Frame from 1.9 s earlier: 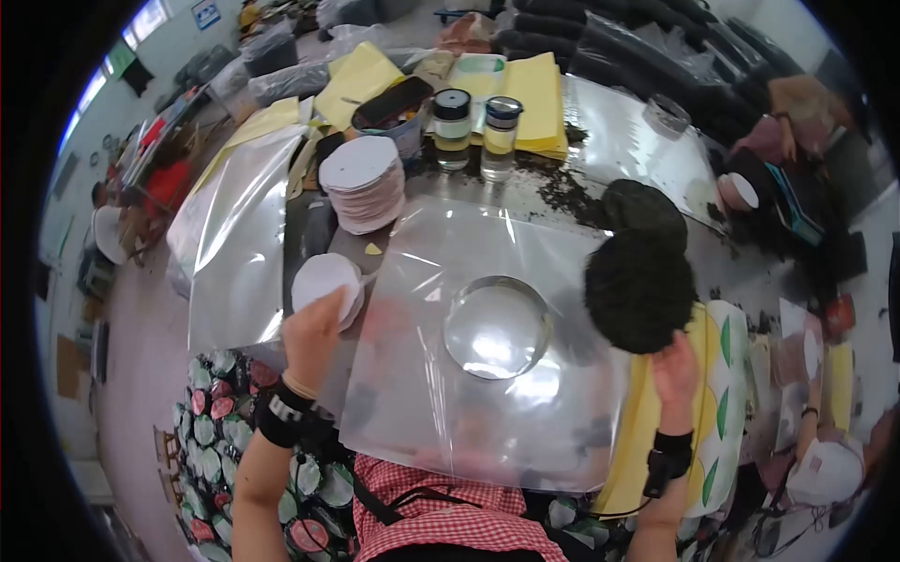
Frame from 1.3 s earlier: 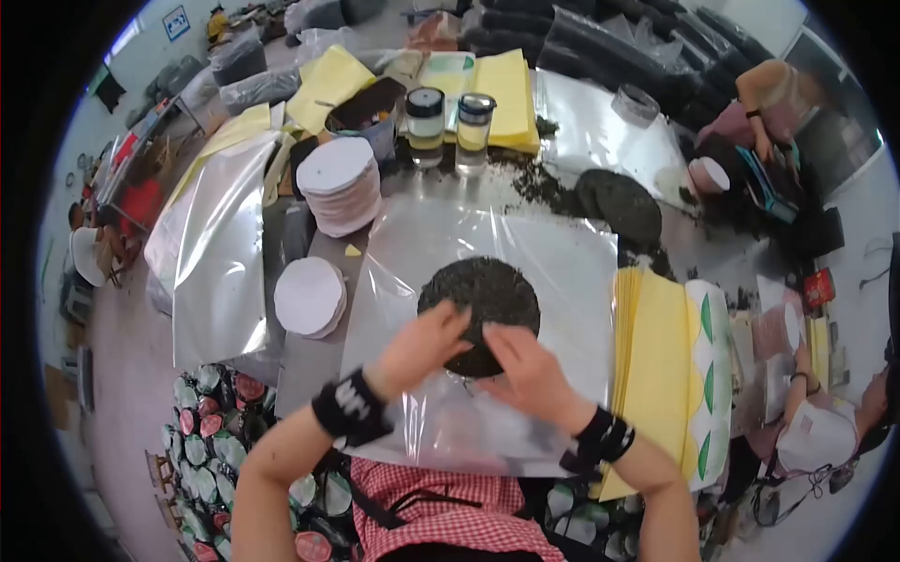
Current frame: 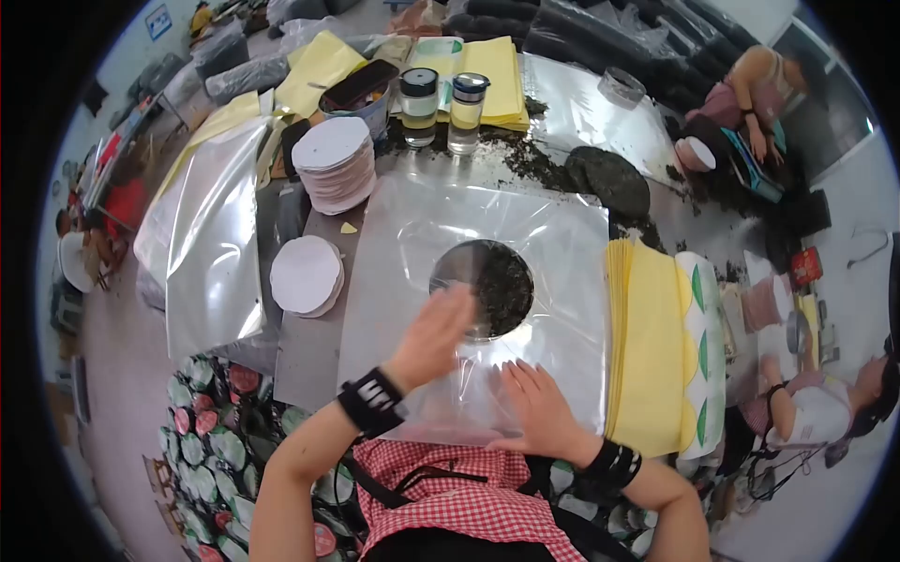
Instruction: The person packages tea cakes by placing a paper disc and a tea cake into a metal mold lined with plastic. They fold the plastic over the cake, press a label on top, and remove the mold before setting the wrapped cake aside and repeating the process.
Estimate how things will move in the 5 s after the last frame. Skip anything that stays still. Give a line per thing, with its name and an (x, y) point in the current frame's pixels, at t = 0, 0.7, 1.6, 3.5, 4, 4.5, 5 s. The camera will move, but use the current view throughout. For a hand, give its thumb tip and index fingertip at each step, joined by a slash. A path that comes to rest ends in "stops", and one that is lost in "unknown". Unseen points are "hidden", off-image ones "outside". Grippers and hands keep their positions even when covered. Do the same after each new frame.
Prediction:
metal ring mold: (481, 291) (481, 291) (481, 291) (481, 291) (481, 291) (481, 291) (528, 346)
dark round tea cake: (482, 288) (481, 290) (489, 297) (486, 301) stops
clear plastic sheet: (478, 306) (490, 271) (502, 292) (488, 302) stops
round green label: hidden hidden hidden (730, 460) (495, 301) (487, 299) (479, 301)
left hand: (463, 362)/(459, 299) (477, 314)/(469, 291) (495, 307)/(493, 290) (502, 328)/(504, 284) (507, 332)/(512, 297) (453, 297)/(448, 266) (484, 359)/(492, 315)
right hand: (498, 430)/(508, 368) (496, 300)/(536, 262) (524, 268)/(513, 266) (727, 484)/(725, 475) (498, 353)/(509, 303) (460, 319)/(468, 269) (470, 318)/(477, 269)

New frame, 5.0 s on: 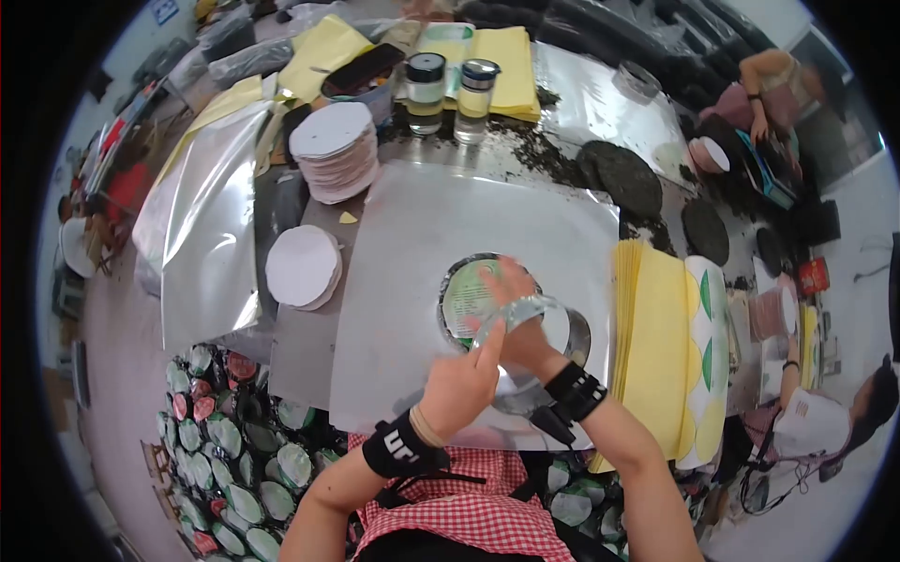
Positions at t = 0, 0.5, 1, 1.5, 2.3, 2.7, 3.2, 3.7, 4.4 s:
metal ring mold: (532, 351) (464, 346) (392, 453) (482, 307) stops
dark round tea cake: (629, 180) (629, 180) (629, 180) (629, 180) (648, 154) (495, 287) (485, 294) stops
white paper disc: (302, 264) (302, 264) (302, 264) (302, 263) (483, 293) hidden hidden hidden hidden
left hand: (485, 363)/(495, 318) (357, 413)/(349, 401) (365, 383)/(363, 376) (336, 310)/(321, 280) (468, 333)/(481, 318) (454, 347)/(466, 319) (467, 317)/(477, 257) (433, 403)/(426, 373) (498, 376)/(481, 323)
right hand: (472, 318)/(481, 267) (485, 394)/(494, 353) (441, 480)/(443, 461) (497, 461)/(487, 437) (660, 190)/(657, 168) (504, 357)/(500, 308) (494, 291)/(497, 258) (483, 327)/(494, 271) (603, 340)/(621, 329)

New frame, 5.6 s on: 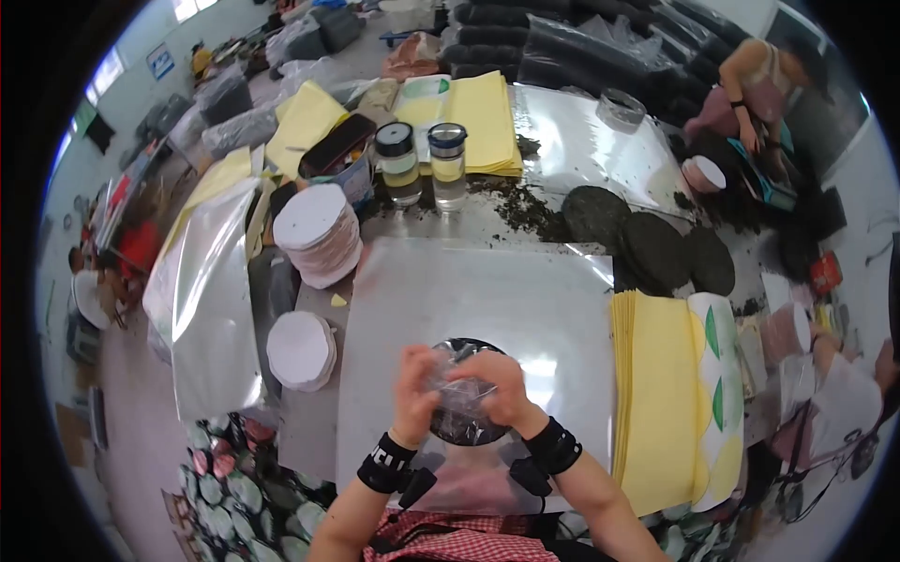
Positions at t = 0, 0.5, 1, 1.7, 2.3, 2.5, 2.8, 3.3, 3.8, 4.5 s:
metal ring mold: (465, 392) (465, 392) (465, 392) (465, 392) (465, 392) (465, 392) (465, 392) (465, 392) (503, 417) (446, 448)
round green label: hidden hidden (728, 409) (729, 413) (735, 399) (768, 427) (608, 413) (439, 414) (435, 401) hidden
left hand: (446, 392)/(442, 361) (478, 427)/(471, 379) (485, 416)/(476, 369) unknown
right hand: (482, 398)/(451, 366) (480, 419)/(472, 400) (627, 384)/(627, 382) (711, 408)/(723, 407) (724, 406)/(725, 408) (773, 449)/(772, 445) (594, 434)/(621, 399) (460, 417)/(465, 355) (439, 422)/(424, 379) (451, 483)/(444, 452)

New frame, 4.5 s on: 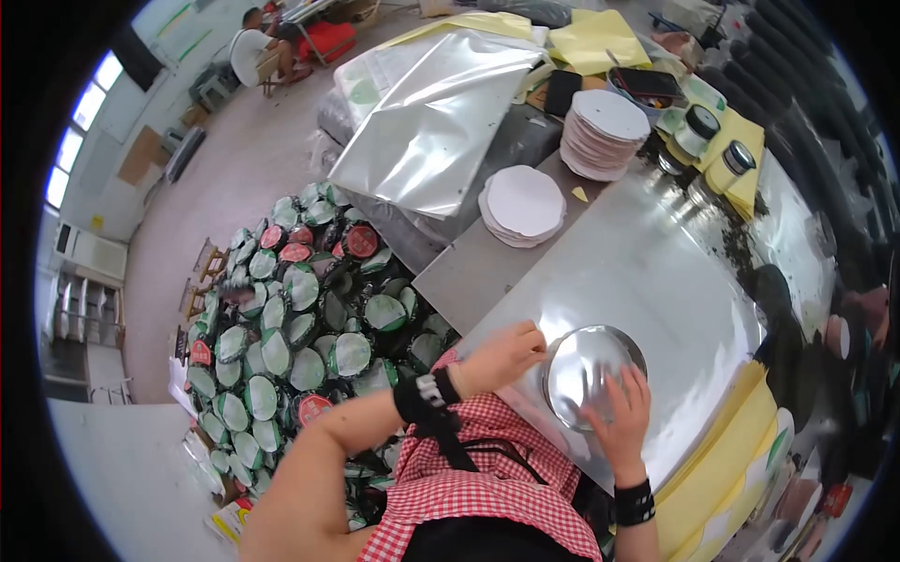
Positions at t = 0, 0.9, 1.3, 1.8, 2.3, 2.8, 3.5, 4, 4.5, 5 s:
metal ring mold: (595, 377) (666, 333) (665, 342) stops
dark round tea cake: hidden hidden (798, 300) (793, 301) (696, 332) (654, 332) (656, 334) (665, 336) (664, 341) (659, 346)
clear plastic sheet: (619, 323) (629, 334) (634, 340) (634, 340) (634, 340) (634, 340) (634, 340) (653, 346) (659, 317) (664, 330)
white paper disc: (523, 202) (523, 202) (524, 203) (679, 330) hidden hidden hidden hidden hidden hidden
left hand: (537, 358)/(543, 334) (514, 359)/(529, 353) (513, 241)/(523, 213) (647, 355)/(661, 347) (654, 345)/(688, 313) (621, 347)/(662, 305) (568, 391)/(589, 358) (634, 396)/(643, 348) (648, 346)/(656, 284) (653, 356)/(667, 318)
right hand: (586, 409)/(609, 378) (617, 405)/(647, 386) (698, 451)/(701, 444) (799, 330)/(802, 314) (671, 373)/(707, 335) (657, 331)/(670, 321) (630, 366)/(674, 334) (720, 444)/(725, 437) (675, 336)/(706, 320) (714, 324)/(717, 307)

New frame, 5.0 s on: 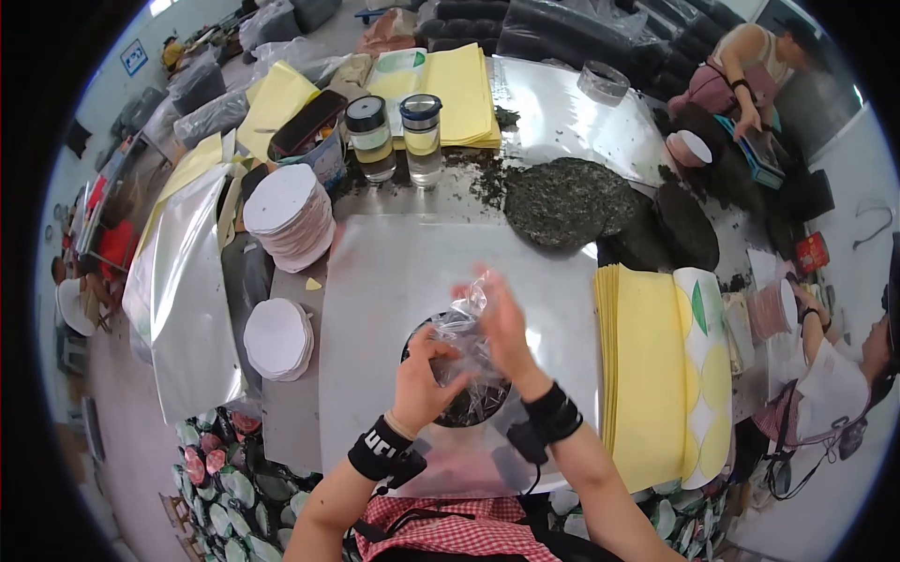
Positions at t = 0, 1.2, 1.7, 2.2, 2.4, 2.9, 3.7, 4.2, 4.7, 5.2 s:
metal ring mold: (456, 372) (456, 372) (456, 372) (456, 372) (456, 372) (456, 372) (440, 392) (456, 389) (456, 344) (456, 349)
clear plastic sheet: (468, 334) (456, 361) (456, 361) (456, 361) (456, 361) (458, 369) hidden hidden hidden hidden
round green label: (702, 306) (707, 301) (709, 299) (507, 364) (452, 371) (447, 373) hidden hidden hidden hidden
left hand: (462, 380)/(445, 339) (477, 397)/(466, 346) (476, 396)/(466, 346) (477, 395)/(471, 347) (480, 401)/(477, 357) (405, 380)/(399, 343) (382, 418)/(377, 392) (350, 474)/(348, 464) (348, 459)/(355, 443) (290, 369)/(284, 345)
right hand: (481, 317)/(478, 292) (685, 320)/(695, 314) (697, 302)/(703, 306) (521, 403)/(544, 348) (462, 426)/(471, 364) (427, 406)/(418, 350) (475, 403)/(471, 376) (481, 455)/(487, 428) (474, 437)/(481, 402) (580, 309)/(579, 276)

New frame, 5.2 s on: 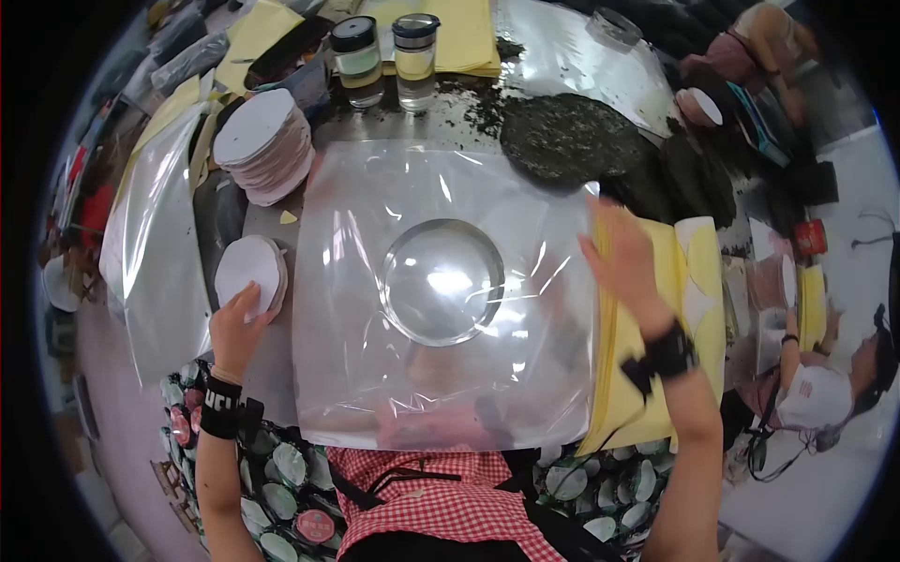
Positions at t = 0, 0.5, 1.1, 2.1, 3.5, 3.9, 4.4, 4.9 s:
dark round tea cake: (558, 142) (627, 137) (444, 282) (444, 273) (442, 286) (442, 289) (448, 295) (464, 310)
clear plastic sheet: (444, 298) (444, 298) (444, 298) (444, 298) (464, 276) (471, 255) (443, 274) (479, 302)
left hand: (261, 312)/(255, 286) (270, 302)/(265, 301) (398, 376)/(406, 356) (399, 392)/(395, 370) (464, 344)/(434, 336) (449, 322)/(434, 302) (425, 276)/(405, 224) (459, 326)/(459, 303)
right hand: (583, 249)/(585, 212) (645, 193)/(646, 167) (458, 369)/(451, 318) (447, 319)/(461, 240) (571, 320)/(567, 318) (530, 321)/(547, 288) (445, 300)/(448, 291) (501, 292)/(490, 289)

